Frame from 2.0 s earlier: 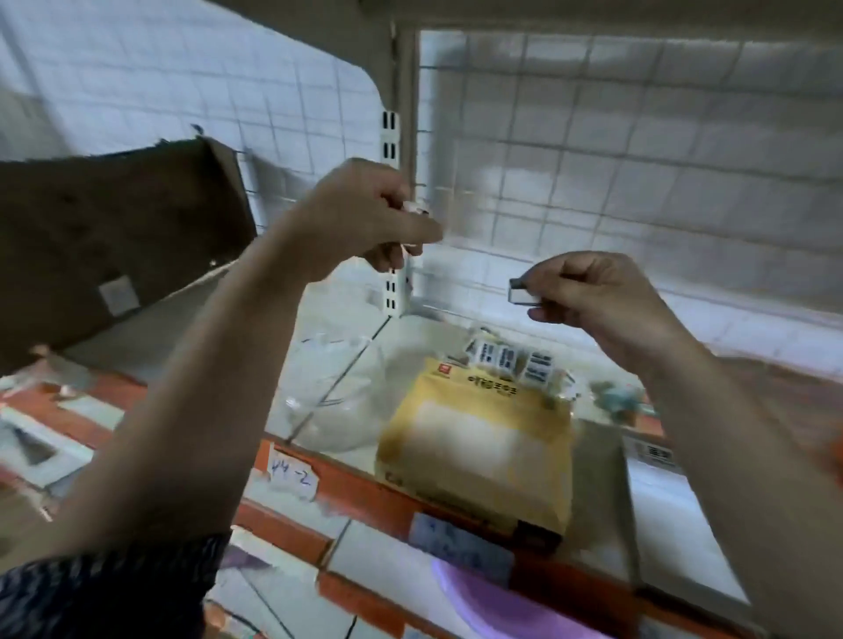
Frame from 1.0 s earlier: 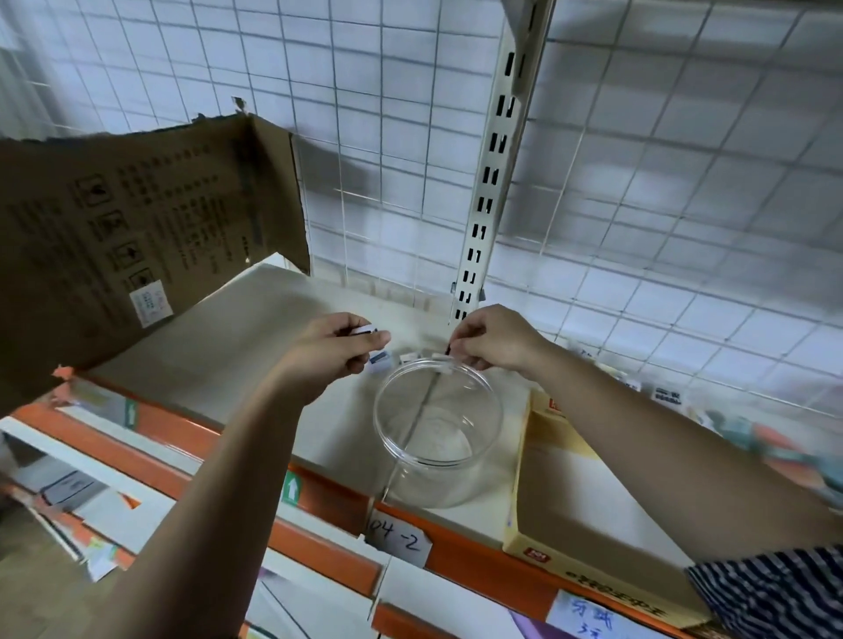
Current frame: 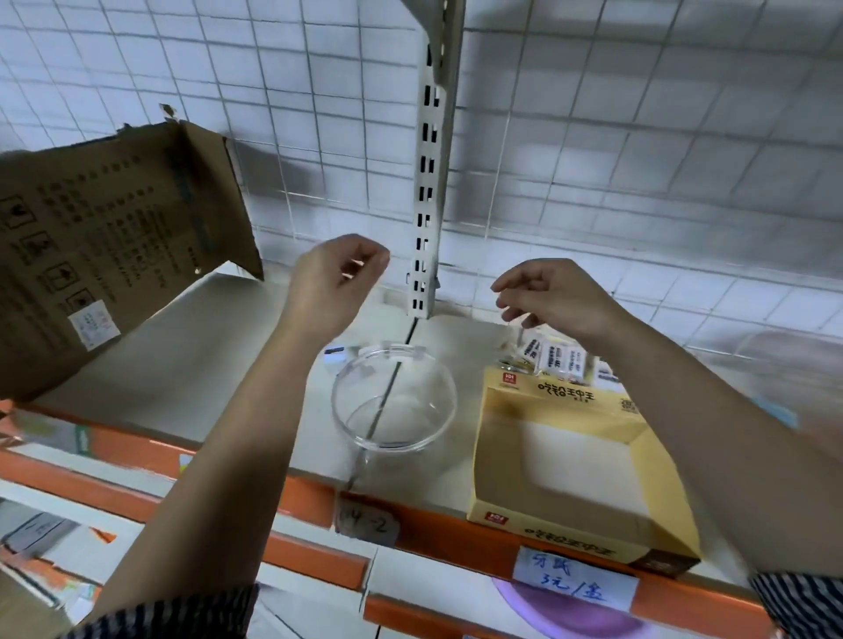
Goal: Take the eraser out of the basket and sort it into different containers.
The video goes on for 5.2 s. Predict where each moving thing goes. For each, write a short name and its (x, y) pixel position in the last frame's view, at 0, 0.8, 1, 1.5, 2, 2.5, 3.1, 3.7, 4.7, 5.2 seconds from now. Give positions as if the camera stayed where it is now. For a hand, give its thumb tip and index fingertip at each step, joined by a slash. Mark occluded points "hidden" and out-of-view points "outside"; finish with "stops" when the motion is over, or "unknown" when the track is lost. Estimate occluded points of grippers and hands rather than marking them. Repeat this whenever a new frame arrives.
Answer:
teal eraser: hidden hidden hidden hidden hidden outside outside (772, 307) hidden hidden
teal eraser: hidden hidden hidden hidden hidden hidden outside (723, 292) (713, 332) (726, 401)
left hand: (383, 255)/(388, 260) outside outside outside outside outside outside (706, 306)/(708, 268) (707, 330)/(703, 325) (766, 377)/(749, 370)
right hand: (506, 298)/(495, 294) outside outside outside outside outside outside (798, 302)/(801, 299) (788, 352)/(785, 347) outside

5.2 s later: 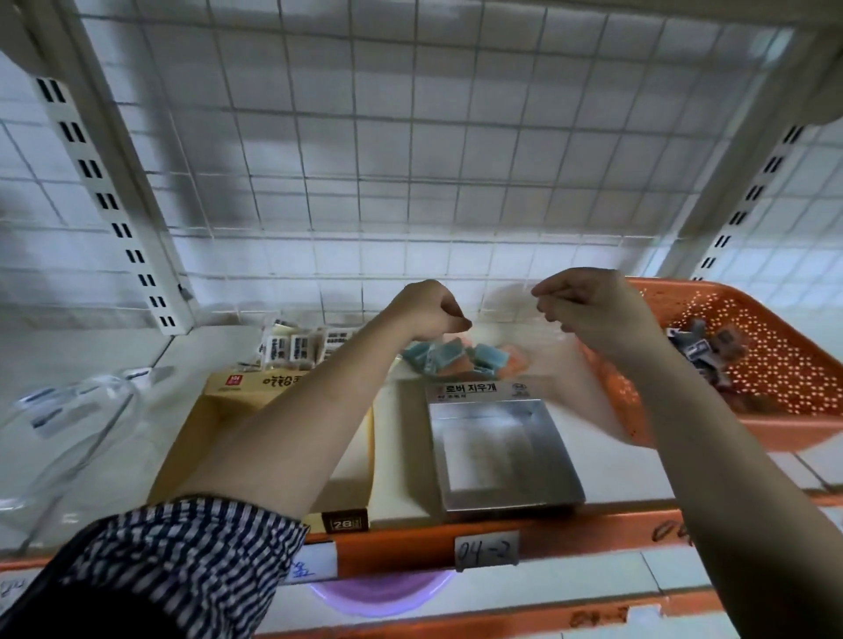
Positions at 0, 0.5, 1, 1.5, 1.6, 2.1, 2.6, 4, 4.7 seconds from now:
yellow wrapped eraser: (641, 387) (641, 387) (646, 393) (714, 333) (728, 337) (732, 347) (737, 351) (583, 284) (406, 316)
yellow wrapped eraser: hidden hidden hidden hidden hidden (618, 375) (626, 368) (466, 299) (326, 325)
left hand: (468, 324)/(463, 321) (633, 284)/(627, 287) (640, 305)/(643, 304) (656, 340)/(660, 336) (638, 369)/(650, 360) (655, 373)/(643, 367) (646, 386)/(649, 372) (446, 280)/(464, 271) (321, 308)/(323, 309)
right hand: (543, 301)/(532, 295) (679, 317)/(669, 310) (648, 376)/(623, 365) (714, 321)/(714, 320) (728, 325)/(731, 325) (738, 330)/(735, 335) (741, 333)/(750, 341) (583, 265)/(570, 270) (402, 298)/(395, 307)

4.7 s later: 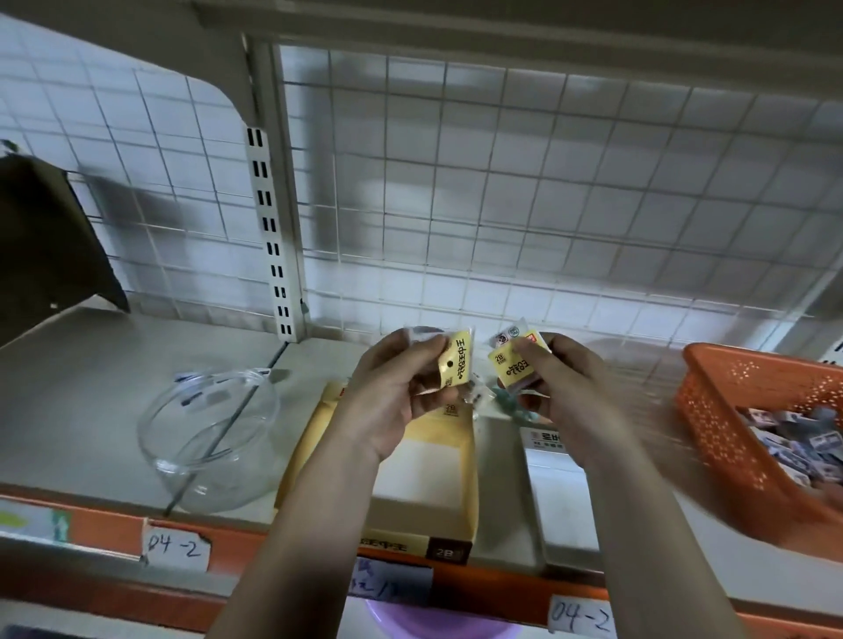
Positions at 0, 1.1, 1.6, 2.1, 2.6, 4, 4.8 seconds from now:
yellow wrapped eraser: (518, 358) (458, 351) (429, 341) (418, 324) (354, 336) hidden hidden
yellow wrapped eraser: (454, 358) (339, 304) (330, 325) (345, 365) stops
left hand: (447, 341)/(451, 343) (352, 304)/(360, 276) (341, 318)/(347, 299) (352, 357)/(352, 358) (291, 292)/(300, 284) (795, 385)/(790, 375) (820, 424)/(817, 410)
right hand: (516, 341)/(507, 348) (452, 362)/(454, 346) (431, 344)/(434, 323) (421, 323)/(421, 304) (354, 334)/(351, 313) outside outside/(809, 478)

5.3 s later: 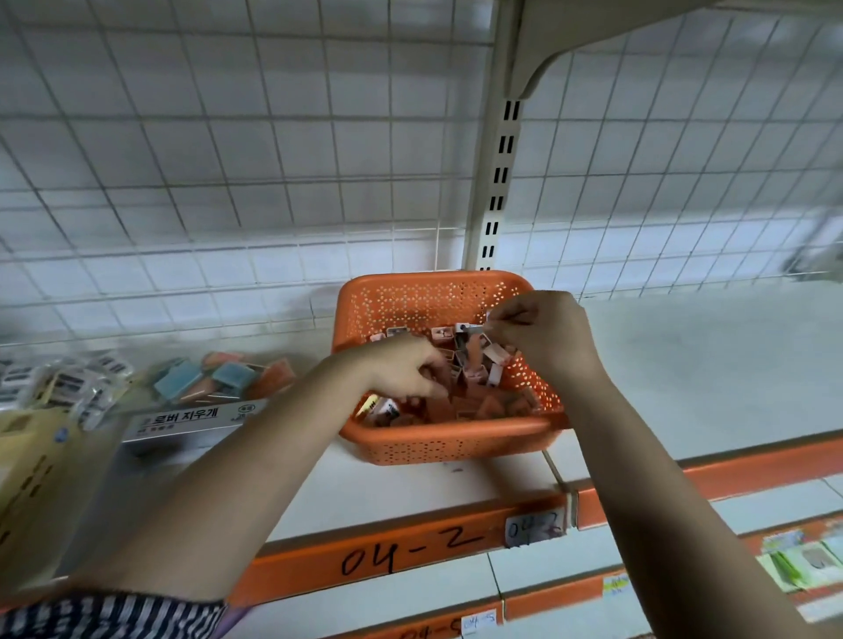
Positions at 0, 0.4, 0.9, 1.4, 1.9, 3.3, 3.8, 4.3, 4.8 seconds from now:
pink eraser: hidden (444, 392) (401, 307) (271, 301) (218, 328) hidden hidden hidden hidden
pink labeled eraser: hidden hidden (441, 355) (437, 351) (320, 297) hidden hidden hidden hidden
left hand: (448, 393)/(448, 389) (449, 402)/(452, 386) (400, 290)/(400, 287) (279, 310)/(282, 288) (214, 334)/(218, 321) (196, 287)/(203, 288) (401, 277)/(406, 274) (393, 285)/(410, 286) (407, 302)/(415, 306)
right hand: (484, 328)/(489, 320) (488, 335)/(484, 326) (437, 355)/(445, 345) (441, 363)/(445, 351) (324, 307)/(327, 302) (295, 284)/(290, 288) (446, 337)/(438, 330) (425, 365)/(409, 358) (439, 356)/(438, 349)

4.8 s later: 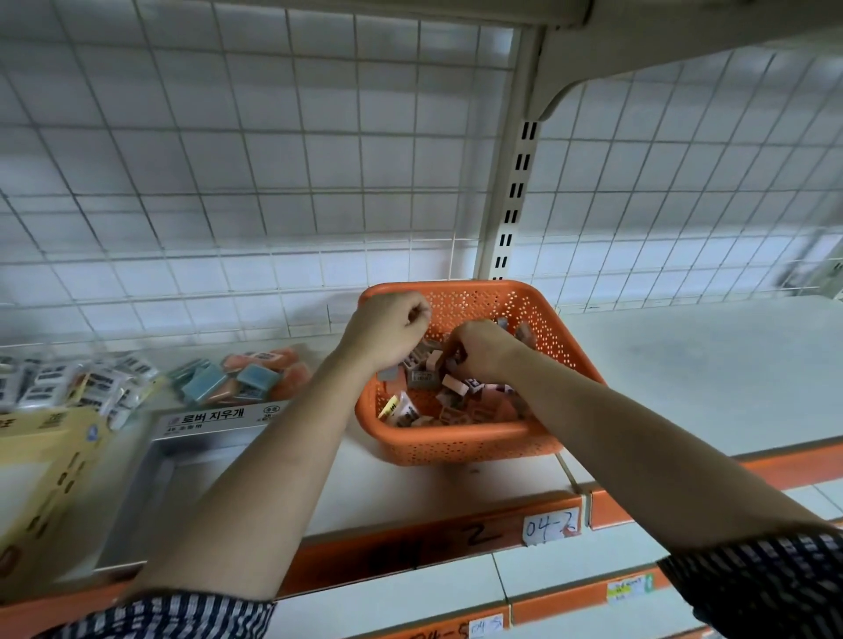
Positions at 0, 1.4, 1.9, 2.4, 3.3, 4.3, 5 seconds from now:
blue and white eraser: hidden (516, 301) (515, 320) (326, 278) outside outside hidden
white labeled eraser: hidden hidden hidden (211, 291) outside outside hidden
left hand: (427, 309)/(433, 312) (451, 349)/(456, 337) (451, 397)/(450, 380) (258, 312)/(269, 284) outside outside (131, 275)/(139, 277)
right hand: (454, 361)/(452, 354) (508, 312)/(519, 299) (504, 332)/(510, 311) (338, 289)/(344, 260) outside outside (284, 292)/(259, 284)

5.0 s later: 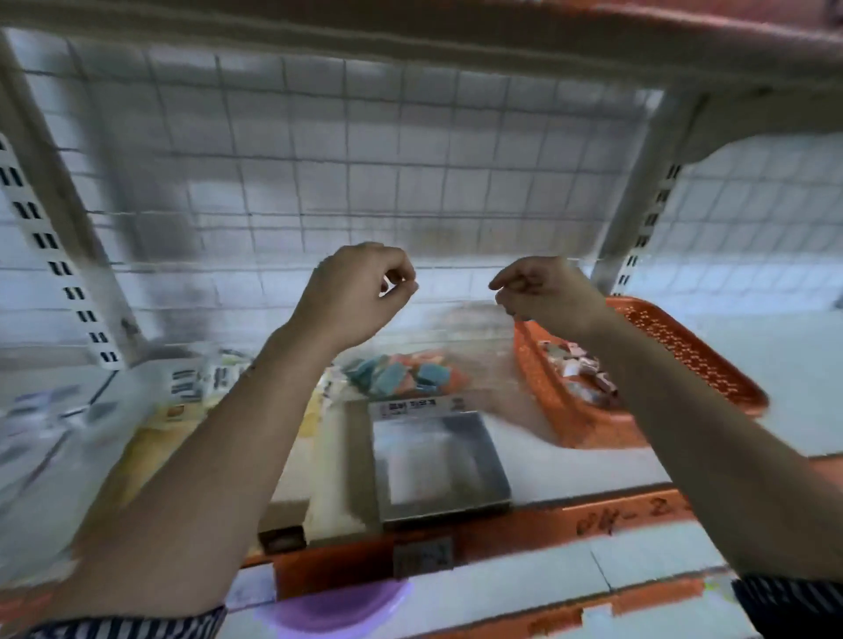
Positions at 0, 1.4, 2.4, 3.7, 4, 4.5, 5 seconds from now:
small white and dark eraser: hidden hidden (651, 316) (526, 323) (494, 307) (290, 338) (86, 356)
gray-teal eraser: hidden (558, 365) hidden (425, 354) (419, 354) hidden hidden
left hand: (411, 283)/(410, 285) (592, 320)/(600, 313) (572, 358)/(575, 344) (422, 347)/(417, 341) (406, 323)/(397, 313) (153, 373)/(158, 360) outside
right hand: (502, 301)/(494, 294) (617, 355)/(601, 342) (635, 328)/(649, 317) (520, 327)/(534, 325) (488, 316)/(504, 314) (290, 349)/(301, 343) (94, 367)/(101, 359)

